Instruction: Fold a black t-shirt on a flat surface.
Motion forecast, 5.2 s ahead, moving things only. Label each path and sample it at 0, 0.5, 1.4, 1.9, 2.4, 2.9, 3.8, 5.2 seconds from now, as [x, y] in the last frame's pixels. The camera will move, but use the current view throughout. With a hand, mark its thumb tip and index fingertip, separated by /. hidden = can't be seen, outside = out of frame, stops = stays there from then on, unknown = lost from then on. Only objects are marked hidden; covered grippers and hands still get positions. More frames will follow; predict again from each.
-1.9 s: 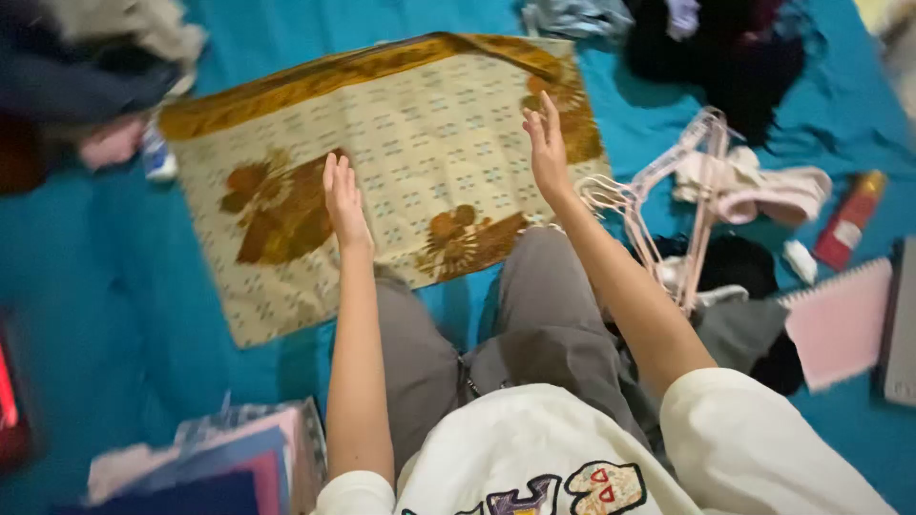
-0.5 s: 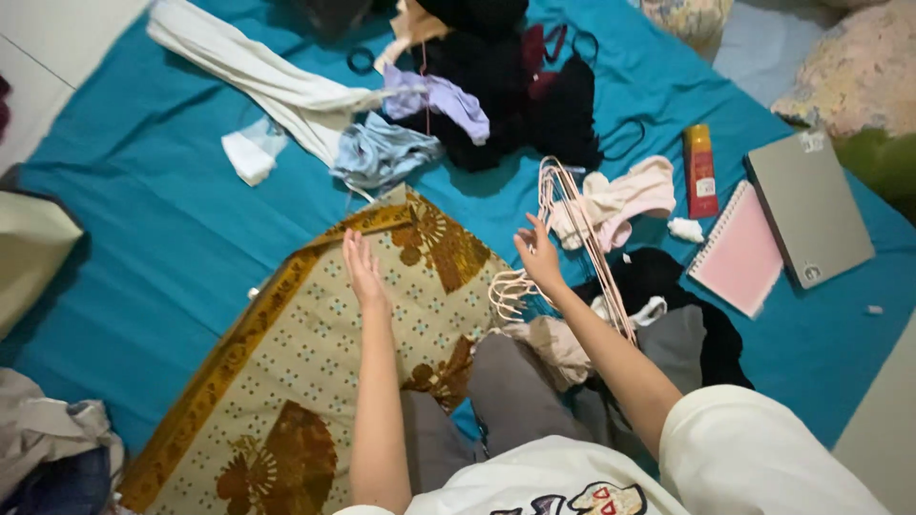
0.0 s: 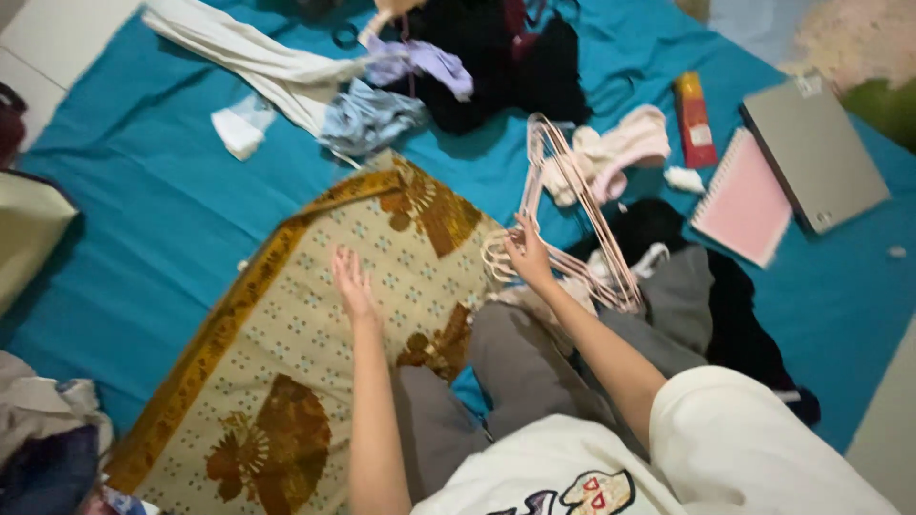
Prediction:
black t-shirt: [741, 329] [741, 329] [741, 329] [658, 248] [529, 201] [333, 203] [112, 373] [265, 352]
left hand: [336, 260]/[334, 245] [383, 219]/[385, 204] [412, 222]/[414, 212] [423, 212]/[428, 201] [461, 212]/[463, 192] [228, 187]/[251, 174] [116, 339]/[137, 316] [281, 337]/[298, 310]
right hand: [505, 238]/[516, 214] [543, 239]/[563, 216] [601, 270]/[629, 264] [618, 214]/[620, 205] [429, 230]/[417, 217] [445, 240]/[447, 207] [238, 298]/[234, 299] [352, 338]/[361, 349]

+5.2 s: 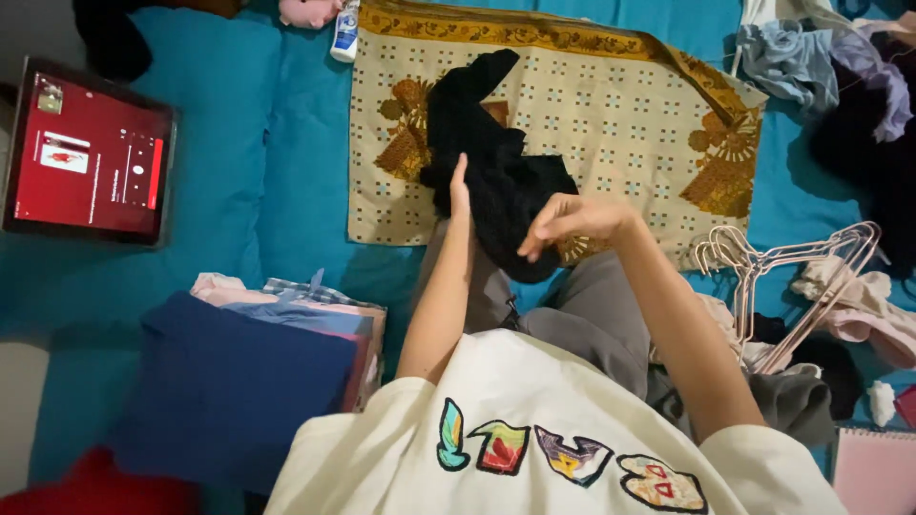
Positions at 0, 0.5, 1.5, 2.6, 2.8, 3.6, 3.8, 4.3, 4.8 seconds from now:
black t-shirt: [494, 169] [511, 150] [547, 25] [501, 188] [499, 194] [556, 22] [546, 73] [500, 99] outside
left hand: [460, 150]/[490, 148] [542, 138]/[546, 133] unknown
right hand: [540, 238]/[528, 250] [578, 143]/[555, 137] outside [581, 255]/[574, 216] [583, 262]/[577, 240] outside [703, 90]/[704, 56] [631, 160]/[647, 148] outside

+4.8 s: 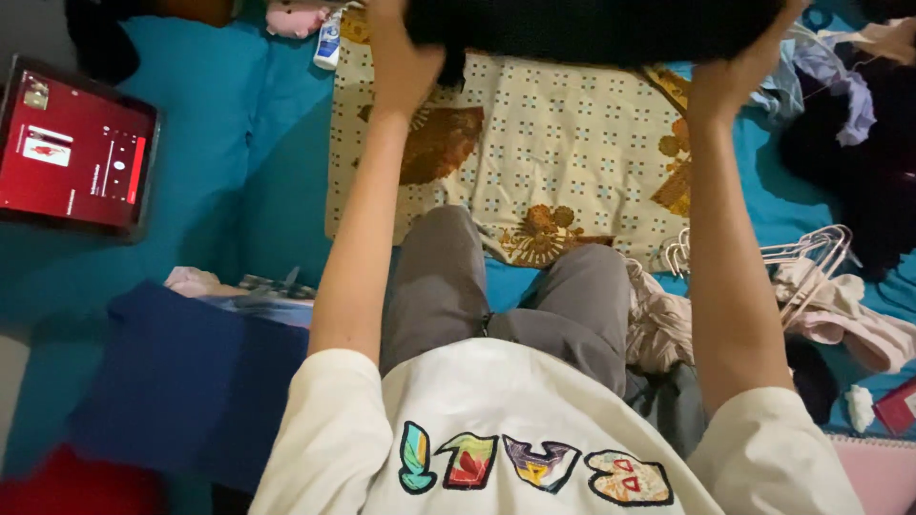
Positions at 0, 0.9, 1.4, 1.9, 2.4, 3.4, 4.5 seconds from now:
black t-shirt: [580, 26] [518, 190] [521, 180] [554, 200] [551, 206] [547, 226] [559, 243]
left hand: [443, 78]/[439, 22] [411, 233]/[406, 246] [573, 317]/[571, 310] [484, 266]/[489, 248] [466, 228]/[467, 211] [375, 191]/[363, 191] [412, 223]/[399, 219]
right hand: [727, 39]/outside [594, 279]/[603, 264] [553, 225]/[556, 192] [668, 261]/[678, 250] [565, 233]/[573, 203] [727, 241]/[727, 233] [626, 233]/[649, 212]

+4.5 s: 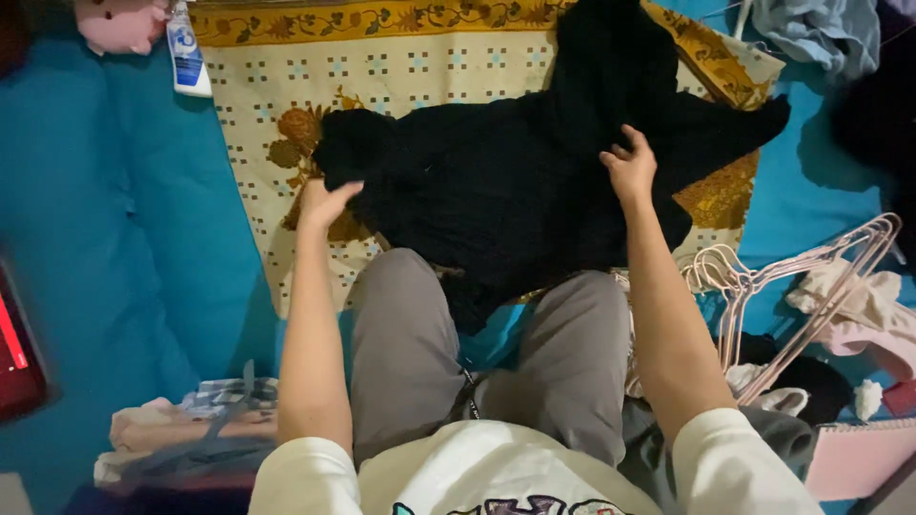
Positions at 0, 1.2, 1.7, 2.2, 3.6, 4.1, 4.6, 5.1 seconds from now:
black t-shirt: [530, 179] [495, 146] [503, 151] [504, 154] [479, 149] [476, 142] [483, 143] [501, 143]
left hand: [361, 186]/[347, 182] [275, 132]/[277, 126] [291, 154]/[303, 144] [393, 141]/[380, 138] [501, 198]/[498, 184] [492, 176]/[495, 168] [512, 159]/[515, 145] [513, 164]/[509, 162]
right hand: [603, 154]/[626, 124] [726, 130]/[729, 133] [730, 126]/[719, 142] [671, 115]/[673, 126] [538, 170]/[536, 153] [547, 165]/[548, 153] [528, 157]/[528, 128] [523, 167]/[518, 156]

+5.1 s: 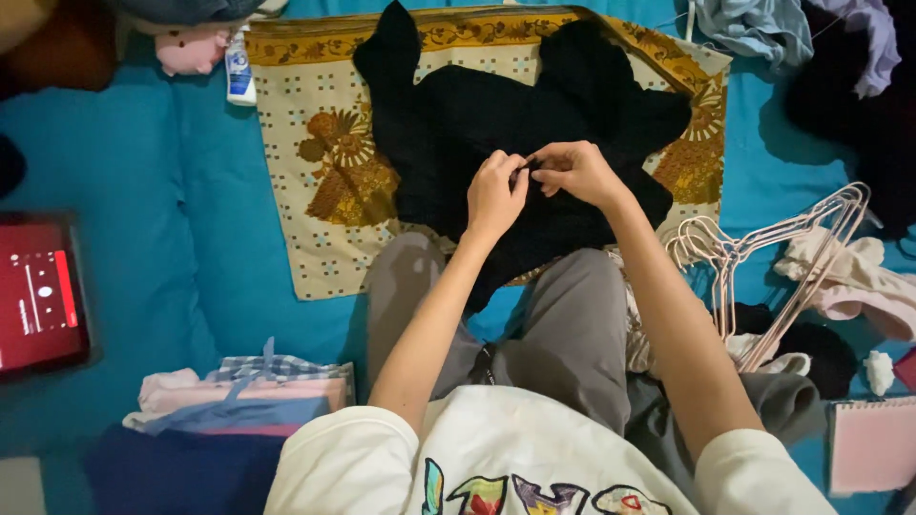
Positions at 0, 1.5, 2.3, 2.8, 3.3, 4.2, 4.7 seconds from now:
black t-shirt: [515, 150] [513, 154] [512, 154] [514, 156] [521, 167] [514, 177] [534, 162]
left hand: [526, 169]/[523, 167] [507, 159]/[506, 159] [517, 161]/[512, 153] [482, 213]/[484, 213] [437, 296]/[444, 293] [360, 140]/[351, 129] [489, 186]/[483, 174]
right hand: [536, 173]/[532, 163] [517, 174]/[516, 164] [525, 162]/[523, 156] [494, 198]/[484, 188] [473, 201]/[467, 197] [511, 131]/[509, 126] [499, 175]/[498, 169]

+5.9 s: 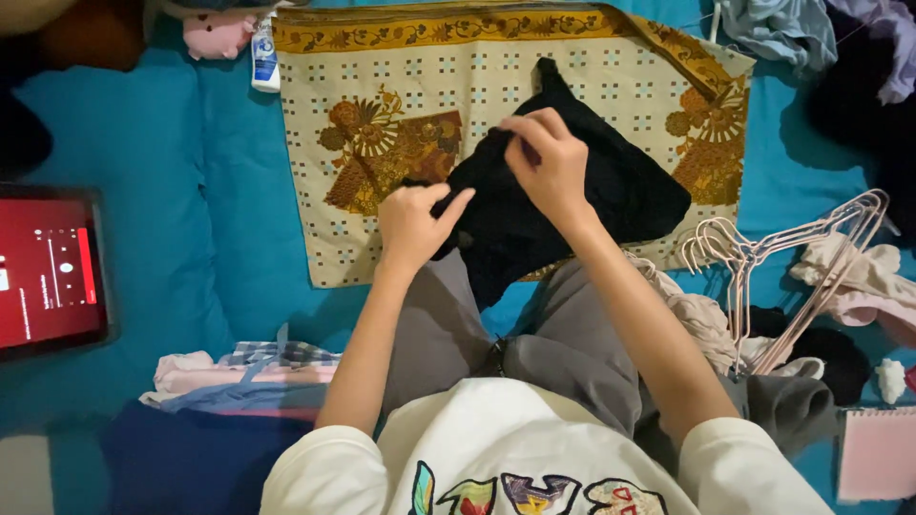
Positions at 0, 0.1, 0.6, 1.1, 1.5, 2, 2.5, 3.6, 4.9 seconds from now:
black t-shirt: [558, 186] [558, 190] [564, 186] [579, 179] stops
left hand: [463, 191]/[445, 201] [473, 177]/[447, 191] [505, 159]/[499, 138] [505, 175]/[482, 178] [490, 182]/[472, 186] [483, 191]/[478, 194] [480, 191]/[475, 185] [478, 205]/[463, 205] [493, 166]/[487, 156]
right hand: [515, 135]/[506, 123] [523, 118]/[512, 106] [515, 140]/[509, 133] [520, 188]/[516, 169] [526, 176]/[516, 162] [519, 164]/[514, 163] [511, 166]/[505, 164] [516, 201]/[509, 188] [514, 167]/[518, 156]

